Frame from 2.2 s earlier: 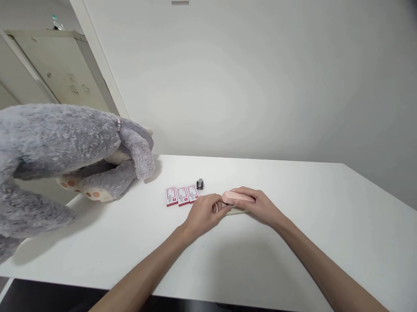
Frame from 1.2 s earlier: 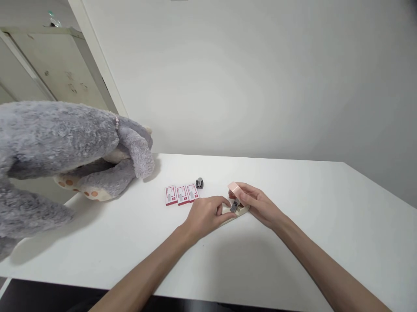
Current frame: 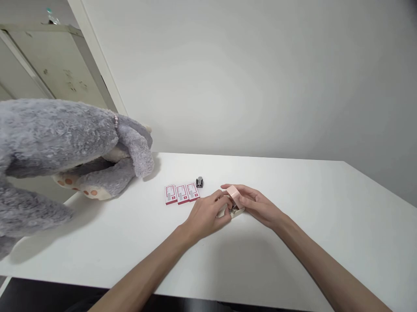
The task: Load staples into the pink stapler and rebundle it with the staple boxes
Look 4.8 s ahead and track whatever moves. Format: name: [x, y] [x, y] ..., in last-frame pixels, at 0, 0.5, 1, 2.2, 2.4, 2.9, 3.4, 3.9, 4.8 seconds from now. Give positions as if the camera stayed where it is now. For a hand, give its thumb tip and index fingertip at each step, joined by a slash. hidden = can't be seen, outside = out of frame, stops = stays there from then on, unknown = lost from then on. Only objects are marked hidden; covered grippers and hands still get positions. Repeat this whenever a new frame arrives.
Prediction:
pink stapler: [235, 201] [234, 201] [231, 206] [225, 189] [215, 180] [205, 176] stops
red and white staple box: [192, 192] [192, 192] [192, 192] [192, 192] [192, 192] [192, 192] [192, 192] [197, 191] [205, 190]
left hand: [224, 209]/[229, 209] [224, 209]/[229, 209] [208, 189]/[207, 191] [225, 209]/[218, 210] [225, 209]/[220, 210] [214, 189]/[217, 195] [210, 181]/[228, 187] [206, 185]/[206, 193] [217, 202]/[205, 181]
right hand: [238, 197]/[225, 189] [238, 198]/[224, 189] [240, 194]/[228, 189] [225, 188]/[225, 180] [214, 180]/[218, 167] [230, 182]/[226, 176] [216, 207]/[212, 199] [235, 178]/[233, 180] [229, 189]/[223, 190]

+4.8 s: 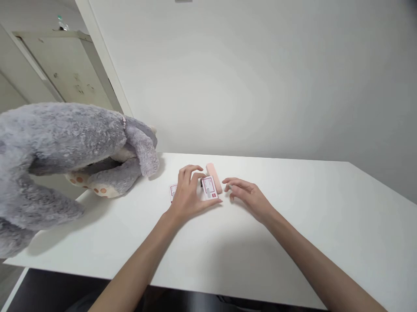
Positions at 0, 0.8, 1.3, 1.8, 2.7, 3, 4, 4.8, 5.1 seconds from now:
red and white staple box: [209, 188] [222, 192] [216, 186] [219, 182] [219, 182] [222, 185] [200, 183] [196, 187] [197, 189]
strip of metal staples: hidden [234, 197] [234, 181] [230, 181] hidden hidden hidden hidden hidden
left hand: [221, 200]/[209, 179] [223, 191]/[221, 181] [209, 178]/[208, 178] [220, 186]/[208, 186] [217, 185]/[211, 175] [222, 189]/[222, 174] [205, 192]/[200, 166] [200, 188]/[202, 174] [220, 211]/[223, 219]
right hand: [232, 188]/[226, 189] [235, 196]/[227, 200] [236, 182]/[228, 183] [228, 186]/[226, 183] [233, 181]/[228, 180] [230, 185]/[226, 180] [239, 175]/[233, 175] [235, 178]/[231, 181] [228, 187]/[227, 192]

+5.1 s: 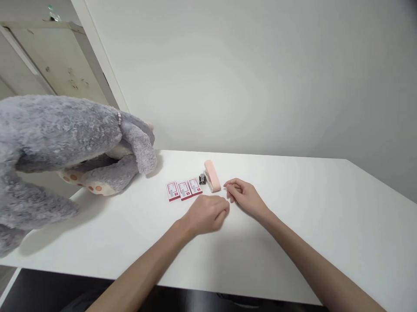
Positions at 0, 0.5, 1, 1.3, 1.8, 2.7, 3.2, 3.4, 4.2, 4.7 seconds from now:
right hand: [226, 185]/[226, 190] [220, 198]/[234, 206] stops

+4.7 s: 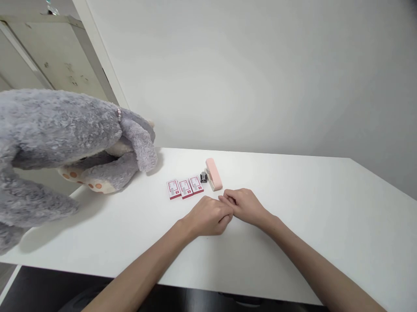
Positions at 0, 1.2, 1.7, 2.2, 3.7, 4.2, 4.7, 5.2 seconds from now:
pink stapler: [214, 174] [216, 170] [221, 171] [228, 176] [230, 187] [230, 187] [235, 185] [240, 188]
left hand: [222, 214]/[224, 223] [222, 214]/[224, 222] [221, 210]/[222, 218] [215, 196]/[220, 199] [223, 191]/[219, 195] [224, 192]/[221, 195] [228, 196]/[228, 193] [226, 198]/[225, 196]
right hand: [222, 198]/[235, 206] [230, 191]/[221, 177] [230, 187]/[224, 180] [232, 183]/[234, 171] [226, 187]/[225, 185] [227, 185]/[226, 184] [239, 175]/[232, 176] [263, 164]/[264, 168]

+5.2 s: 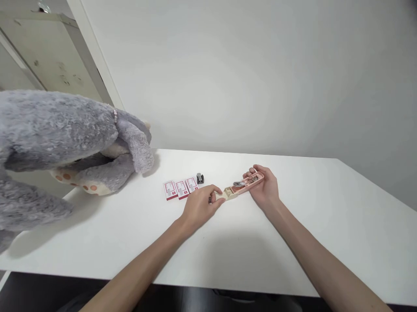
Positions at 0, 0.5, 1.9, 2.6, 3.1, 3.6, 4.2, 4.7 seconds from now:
pink stapler: [236, 188] [237, 190] [230, 189] [252, 188] stops
red and white staple box: [192, 185] [192, 185] [195, 181] [216, 189] [222, 189] [208, 176] [211, 186] [209, 185]
left hand: [222, 199]/[221, 197] [219, 191]/[220, 189] [200, 179]/[191, 178] [215, 191]/[212, 176] [214, 182]/[218, 174] [201, 168]/[201, 170] [203, 172]/[207, 178] [201, 175]/[202, 176]
right hand: [257, 165]/[258, 169] [255, 170]/[254, 171] [235, 178]/[232, 183] [221, 190]/[219, 200] [223, 189]/[221, 202] [226, 183]/[216, 192] [222, 189]/[216, 195] [215, 202]/[215, 200]

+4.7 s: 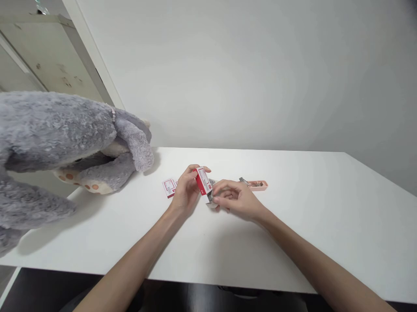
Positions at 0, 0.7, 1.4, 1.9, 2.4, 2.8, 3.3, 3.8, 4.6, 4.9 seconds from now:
red and white staple box: [204, 182] [200, 180] [205, 177] [205, 178] [205, 175] [208, 175] [206, 176] [207, 177] [206, 179] [176, 167]
left hand: [199, 172]/[200, 173] [193, 170]/[195, 171] [195, 171]/[194, 167] [198, 172]/[197, 168] [195, 172]/[193, 166] [200, 173]/[196, 167] [197, 172]/[194, 167] [197, 174]/[195, 168] [204, 170]/[206, 163] [171, 157]/[170, 159]
right hand: [213, 200]/[214, 197] [217, 192]/[218, 191] [224, 182]/[222, 185] [223, 182]/[222, 185] [221, 181]/[227, 189] [217, 184]/[217, 183] [218, 184]/[219, 185] [218, 181]/[227, 196] [215, 190]/[222, 201] [216, 213]/[224, 214]

